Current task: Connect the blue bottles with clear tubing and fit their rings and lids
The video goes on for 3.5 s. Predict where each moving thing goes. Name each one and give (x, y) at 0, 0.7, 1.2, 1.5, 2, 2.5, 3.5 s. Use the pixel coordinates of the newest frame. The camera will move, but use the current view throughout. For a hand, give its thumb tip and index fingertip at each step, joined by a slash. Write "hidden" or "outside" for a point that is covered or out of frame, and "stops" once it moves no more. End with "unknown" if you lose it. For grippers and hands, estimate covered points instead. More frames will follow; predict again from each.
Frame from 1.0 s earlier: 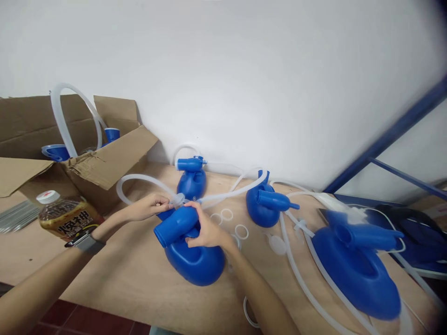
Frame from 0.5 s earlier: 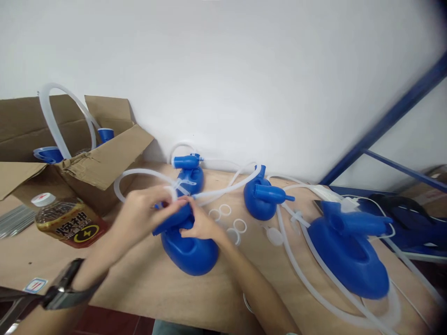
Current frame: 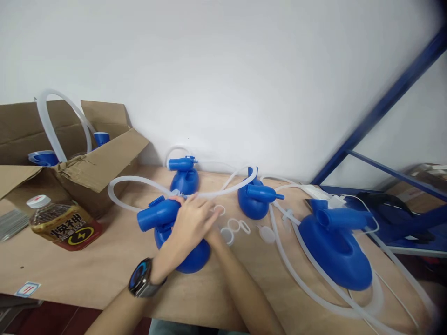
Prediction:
blue funnel-shaped receiver with nozzle: (158, 215) (156, 218) (152, 232) (155, 230) (160, 231) (164, 228) (161, 225)
clear tubing with white cap: (171, 193) (168, 195) (198, 192) (205, 190) (208, 188) (204, 191) (191, 254)
left hand: (220, 221)/(224, 214) (165, 222)/(153, 206) (163, 237)/(148, 218) (167, 234)/(152, 214) (171, 237)/(157, 215) (173, 238)/(165, 212) (163, 238)/(157, 213)
right hand: (164, 214)/(170, 195) (184, 204)/(180, 195) (175, 207)/(173, 215) (181, 208)/(176, 212) (181, 221)/(173, 204) (178, 235)/(180, 222) (192, 220)/(191, 215)

